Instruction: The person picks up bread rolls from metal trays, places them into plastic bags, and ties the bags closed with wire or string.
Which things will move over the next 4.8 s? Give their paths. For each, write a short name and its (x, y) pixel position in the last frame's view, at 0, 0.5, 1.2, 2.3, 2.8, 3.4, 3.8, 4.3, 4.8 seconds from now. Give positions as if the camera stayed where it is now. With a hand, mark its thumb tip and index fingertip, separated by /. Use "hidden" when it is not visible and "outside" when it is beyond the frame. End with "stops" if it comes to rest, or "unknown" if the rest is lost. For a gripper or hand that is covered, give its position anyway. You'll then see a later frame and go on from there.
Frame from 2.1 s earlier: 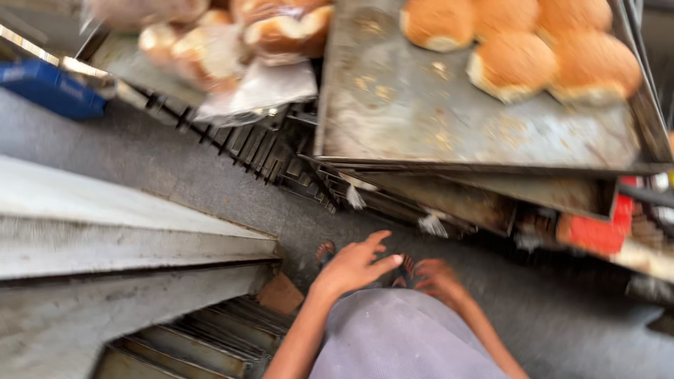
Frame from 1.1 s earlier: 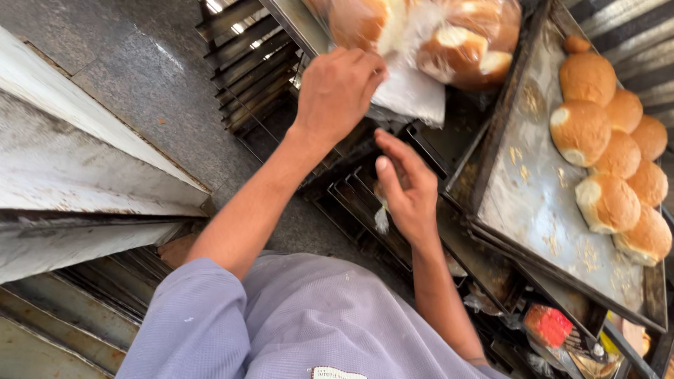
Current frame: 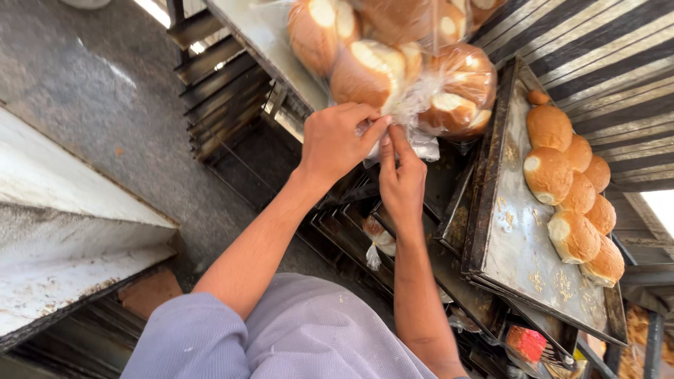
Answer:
clear plastic bag: hidden (379, 145) (381, 148) (373, 253) (465, 301) (496, 357) (485, 358) (439, 370) outside
left hand: (388, 120)/(378, 121) (388, 123)/(378, 124) (387, 124)/(376, 123) (378, 156)/(376, 135) (381, 250)/(378, 238) (417, 299)/(409, 301) (413, 334)/(402, 336) (400, 363)/(394, 363) outside
right hand: (387, 136)/(394, 121) (385, 140)/(395, 125) (391, 139)/(391, 131) (417, 357)/(400, 345) (556, 336)/(537, 344) (559, 358)/(548, 347) (540, 355)/(531, 355) outside outside

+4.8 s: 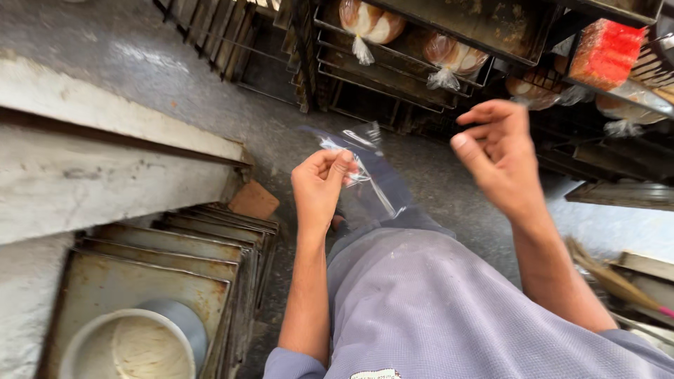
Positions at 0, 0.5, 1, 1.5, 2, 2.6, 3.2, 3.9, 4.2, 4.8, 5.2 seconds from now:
clear plastic bag: (363, 174) (404, 174) (412, 148) (473, 132) (408, 151) (406, 140) (491, 112) (458, 116) (460, 119) (437, 152) (443, 158)
golden bread roll: outside outside outside outside outside outside outside (434, 57) (438, 65) (420, 57) (423, 78)
golden bread roll: outside outside outside outside outside outside outside outside outside outside (452, 37)
left hand: (347, 155)/(349, 160) (373, 159)/(359, 178) (375, 120)/(369, 102) (454, 82)/(457, 67) (382, 96)/(380, 83) (386, 95)/(388, 86) (512, 28)/outside (428, 57)/(430, 49) (435, 62)/(434, 54) (428, 71)/(400, 61) (450, 77)/(396, 51)
right hand: (457, 141)/(479, 110) (457, 138)/(458, 135) (616, 73)/(598, 67) outside outside outside outside outside outside outside (477, 86)/outside

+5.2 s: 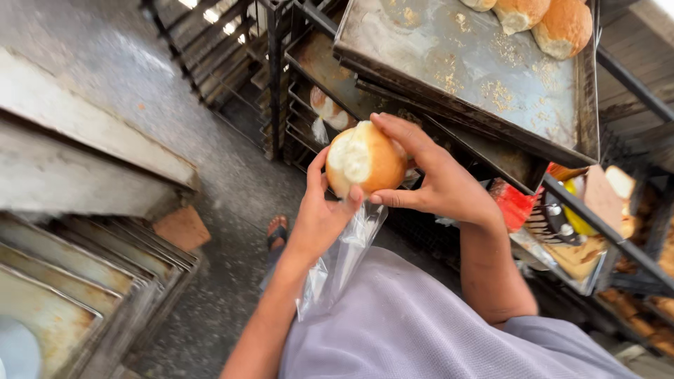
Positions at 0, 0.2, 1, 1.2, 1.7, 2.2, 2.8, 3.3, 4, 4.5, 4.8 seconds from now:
clear plastic bag: (339, 258) (328, 259) (334, 208) (322, 213) (304, 206) (285, 194) (290, 227) (297, 274) (318, 292) stops
golden bread roll: (343, 181) hidden hidden hidden hidden hidden hidden hidden (310, 216) (328, 223) (341, 227)
golden bread roll: (365, 160) (349, 167) (290, 176) (270, 183) (257, 179) (280, 139) (297, 133) (299, 176) (326, 190) (352, 200) (361, 205)
golden bread roll: outside outside outside outside outside outside (354, 126) (349, 183) (371, 205) (407, 218) (416, 226)
left hand: (358, 191)/(329, 149) (348, 196)/(321, 152) (257, 194)/(284, 177) (239, 195)/(269, 178) (226, 194)/(256, 177) (250, 147)/(269, 137) (292, 152)/(278, 136) (318, 203)/(277, 169) (341, 219)/(311, 186) (342, 227)/(327, 183) (347, 233)/(333, 189)
right hand: (377, 207)/(377, 123) (365, 207)/(364, 118) outside outside outside outside (345, 152)/(346, 77) (369, 216)/(349, 138) (385, 225)/(362, 165) (447, 233)/(367, 163) (458, 241)/(369, 160)

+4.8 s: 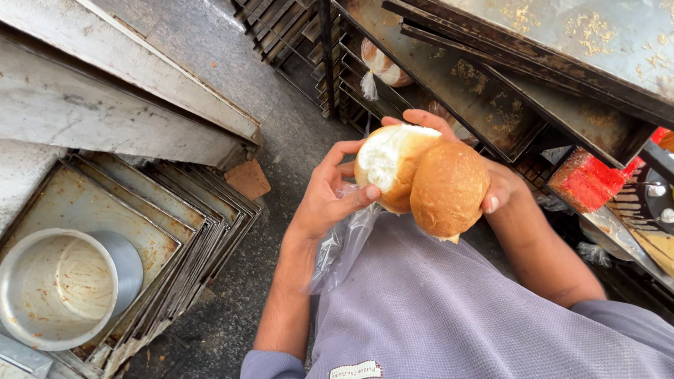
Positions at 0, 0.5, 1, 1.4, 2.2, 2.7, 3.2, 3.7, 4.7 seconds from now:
clear plastic bag: (339, 244) (319, 188) (324, 145) (263, 162) (348, 142) (294, 172) (335, 142) (341, 139) (335, 119)
golden bread roll: (371, 184) (398, 137) (350, 218) (357, 209) (372, 189) hidden hidden hidden hidden
golden bread roll: (394, 163) (425, 121) (384, 201) (395, 193) (418, 175) hidden hidden hidden (350, 141)
golden bread roll: (450, 189) (471, 139) (451, 226) (368, 172) (487, 176) (388, 169) (392, 170) (390, 166) (378, 136)
left hand: (376, 191)/(369, 145) (319, 152)/(296, 128) (300, 128)/(289, 122) (317, 141)/(322, 142) (332, 152)/(339, 148) (333, 155)/(339, 153) (355, 159)/(352, 164) (380, 181)/(369, 178) (393, 169)/(377, 168)
right hand: (492, 209)/(406, 114) (501, 148)/(453, 95) (466, 211)/(400, 175) (379, 173)/(369, 135) (462, 151)/(387, 131) (392, 172)/(378, 134) (386, 176)/(392, 125) (382, 160)/(386, 126) (406, 125)/(379, 129)

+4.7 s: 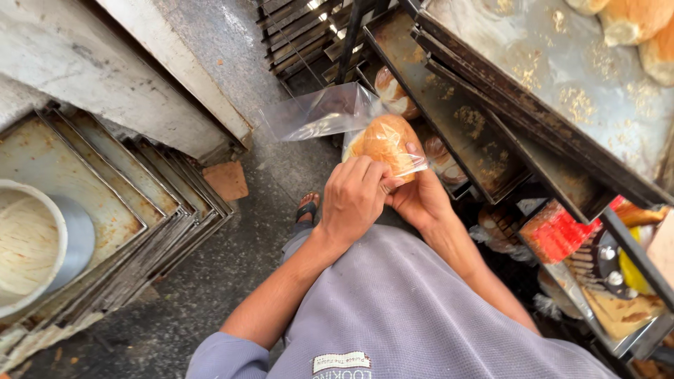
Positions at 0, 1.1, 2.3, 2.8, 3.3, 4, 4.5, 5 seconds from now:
clear plastic bag: (353, 124) (377, 126) (351, 177) (374, 140) (383, 184) (346, 195) (346, 195) (374, 195)
golden bread roll: (358, 151) hidden (343, 196) (367, 150) hidden hidden hidden hidden
golden bread roll: (392, 147) (397, 128) (339, 170) (368, 126) (387, 194) (337, 209) (339, 206) (375, 203)
left hand: (401, 179)/(386, 176) (478, 206)/(454, 199) (490, 199)/(470, 190) (482, 171)/(463, 166) (370, 162)/(363, 165) (339, 170)/(332, 168) (342, 176)/(336, 174) (368, 181)/(360, 179)
right hand: (414, 146)/(387, 146) (441, 139)/(427, 124) (416, 148)/(384, 144) (459, 152)/(421, 134) (445, 189)/(424, 149) outside outside outside

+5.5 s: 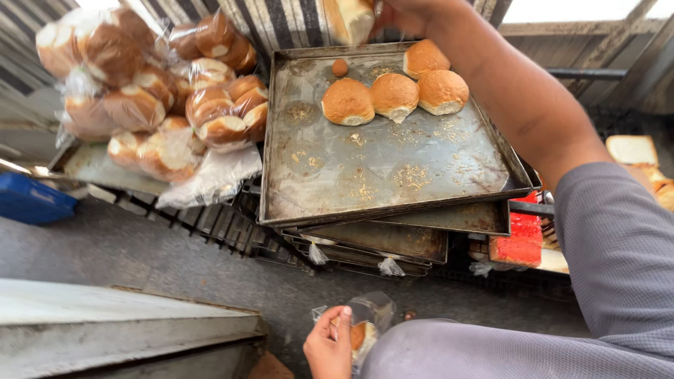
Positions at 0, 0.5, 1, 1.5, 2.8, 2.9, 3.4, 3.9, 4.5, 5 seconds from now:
clear plastic bag: (363, 326) (353, 329) (343, 337) (353, 327) (345, 349) (345, 353) (336, 356) (358, 350) (335, 371) (340, 372)
golden bread roll: (361, 337) (350, 338) (343, 342) (350, 333) hidden hidden hidden hidden hidden hidden
golden bread roll: (350, 19) (316, 152) stops
golden bread roll: (425, 59) (425, 59) (426, 55) (393, 13) (307, 144) stops
golden bread roll: (348, 102) (348, 102) (348, 102) (348, 102) (337, 95) (344, 89) (368, 43) (322, 67) (294, 116) (287, 136)
left hand: (348, 312)/(343, 311) (337, 319)/(333, 318) (332, 326)/(328, 325) (339, 318)/(335, 316) (336, 336)/(334, 334) (333, 343)/(331, 340) (330, 336)/(328, 334) (346, 338)/(345, 334) (327, 358)/(326, 353) (329, 356)/(328, 353)
right hand: (349, 1)/(333, 11) (334, 58)/(327, 54) (402, 63)/(410, 41) outside (343, 117)/(323, 91) (342, 102)/(329, 73) (400, 23)/(341, 9) (306, 106)/(299, 30) (301, 144)/(278, 93) (289, 165)/(268, 114)

